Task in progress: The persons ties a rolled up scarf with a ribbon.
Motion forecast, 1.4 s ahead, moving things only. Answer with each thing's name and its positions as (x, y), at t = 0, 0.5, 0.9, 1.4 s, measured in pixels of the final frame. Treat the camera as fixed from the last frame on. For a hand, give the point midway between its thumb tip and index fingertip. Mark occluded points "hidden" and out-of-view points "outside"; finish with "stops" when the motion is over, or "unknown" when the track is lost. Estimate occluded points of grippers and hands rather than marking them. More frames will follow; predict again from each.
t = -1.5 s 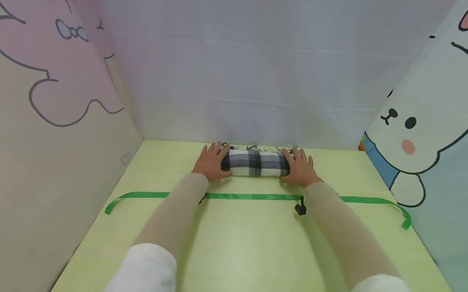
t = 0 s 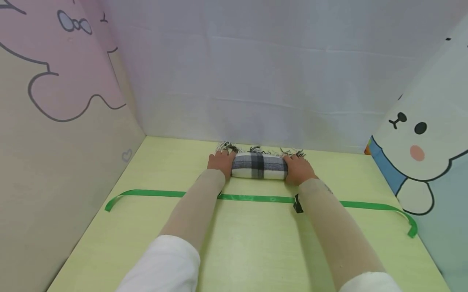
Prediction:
rolled plaid scarf: (258, 165) (259, 164) (258, 157) (257, 146)
left hand: (231, 161) (230, 160) (229, 153) (227, 144)
right hand: (284, 167) (286, 164) (287, 158) (288, 149)

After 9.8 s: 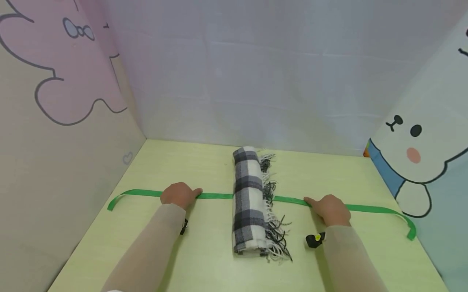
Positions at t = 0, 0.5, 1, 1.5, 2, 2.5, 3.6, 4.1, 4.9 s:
green ribbon: (229, 196) (229, 196) (229, 195) (229, 195) (229, 195) (229, 195) (229, 196) (229, 196) (253, 183)
left hand: (194, 198) (196, 196) (200, 184) (197, 176) (189, 175) (181, 176) (205, 158) (229, 161) (263, 176)
right hand: (310, 209) (309, 206) (306, 192) (308, 183) (319, 178) (326, 174) (318, 160) (294, 161) (263, 172)

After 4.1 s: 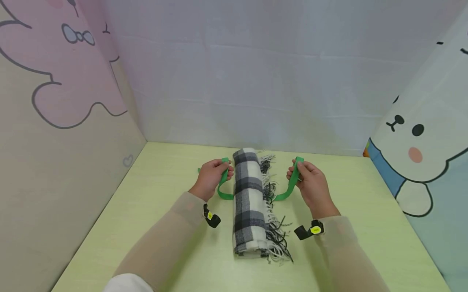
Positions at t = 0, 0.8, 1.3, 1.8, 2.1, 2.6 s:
green ribbon: (229, 197) (253, 184) (253, 180) (259, 172) (260, 173) (257, 178)
left hand: (229, 162) (262, 177) (263, 172) (259, 169) (261, 168) (255, 162)
right hand: (294, 162) (263, 172) (258, 174) (261, 171) (258, 164) (270, 157)

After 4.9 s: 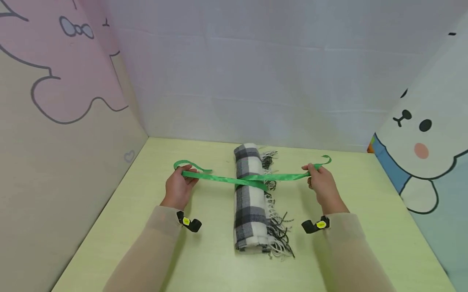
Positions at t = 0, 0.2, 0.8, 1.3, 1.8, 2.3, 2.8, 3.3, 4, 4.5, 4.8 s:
left hand: (186, 166) (184, 168) (180, 170) (178, 168) (172, 173) (168, 173) (165, 174) (163, 176) (165, 179) (172, 179) (165, 180)
right hand: (306, 166) (308, 170) (316, 165) (333, 168) (334, 180) (337, 182) (338, 187) (340, 188) (334, 183) (328, 183) (337, 183)

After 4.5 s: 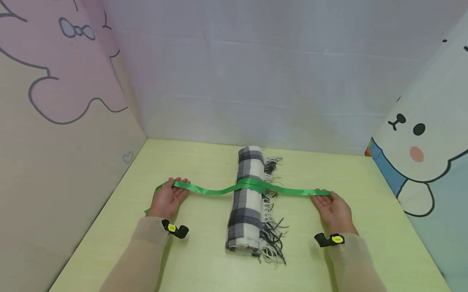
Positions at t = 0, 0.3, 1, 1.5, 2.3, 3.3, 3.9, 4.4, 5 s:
left hand: (174, 178) (168, 179) (165, 180) (214, 194) (229, 194) (170, 193) (148, 192) (139, 190) (136, 190)
right hand: (329, 190) (337, 190) (320, 187) (278, 190) (266, 185) (310, 193) (324, 194) (334, 196) (343, 201)

